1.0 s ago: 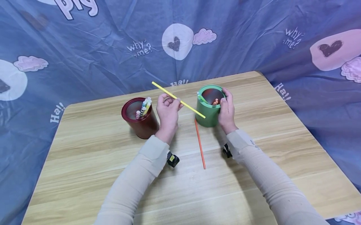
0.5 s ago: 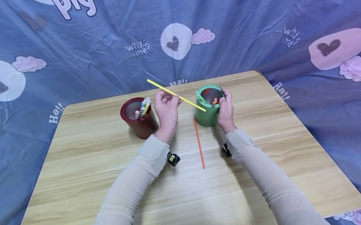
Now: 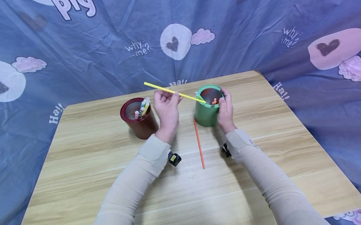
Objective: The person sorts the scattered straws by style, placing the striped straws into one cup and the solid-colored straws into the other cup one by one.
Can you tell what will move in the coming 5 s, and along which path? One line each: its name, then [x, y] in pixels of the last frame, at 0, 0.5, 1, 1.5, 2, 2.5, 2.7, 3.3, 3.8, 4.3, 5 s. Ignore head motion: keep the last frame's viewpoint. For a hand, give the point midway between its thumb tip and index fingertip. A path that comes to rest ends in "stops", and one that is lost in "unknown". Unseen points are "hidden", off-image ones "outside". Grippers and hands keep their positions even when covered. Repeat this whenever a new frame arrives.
yellow straw: [175, 93] [179, 93] [203, 99] hidden hidden hidden hidden hidden hidden hidden hidden
left hand: [177, 90] [183, 92] [187, 95] [188, 99] [191, 109] [195, 118] [195, 122] [200, 128] [201, 130] stops

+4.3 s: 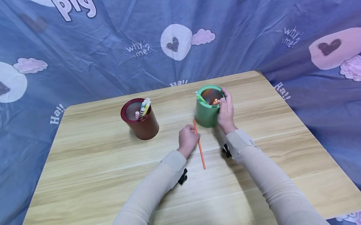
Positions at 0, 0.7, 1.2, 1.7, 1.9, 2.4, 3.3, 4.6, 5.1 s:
orange straw: [200, 144] [197, 145] [188, 138] [189, 138] [190, 137] [190, 131] [188, 118] [178, 96] hidden
left hand: [201, 133] [200, 132] [195, 127] [195, 125] [194, 124] [193, 118] [190, 106] [175, 92] unknown

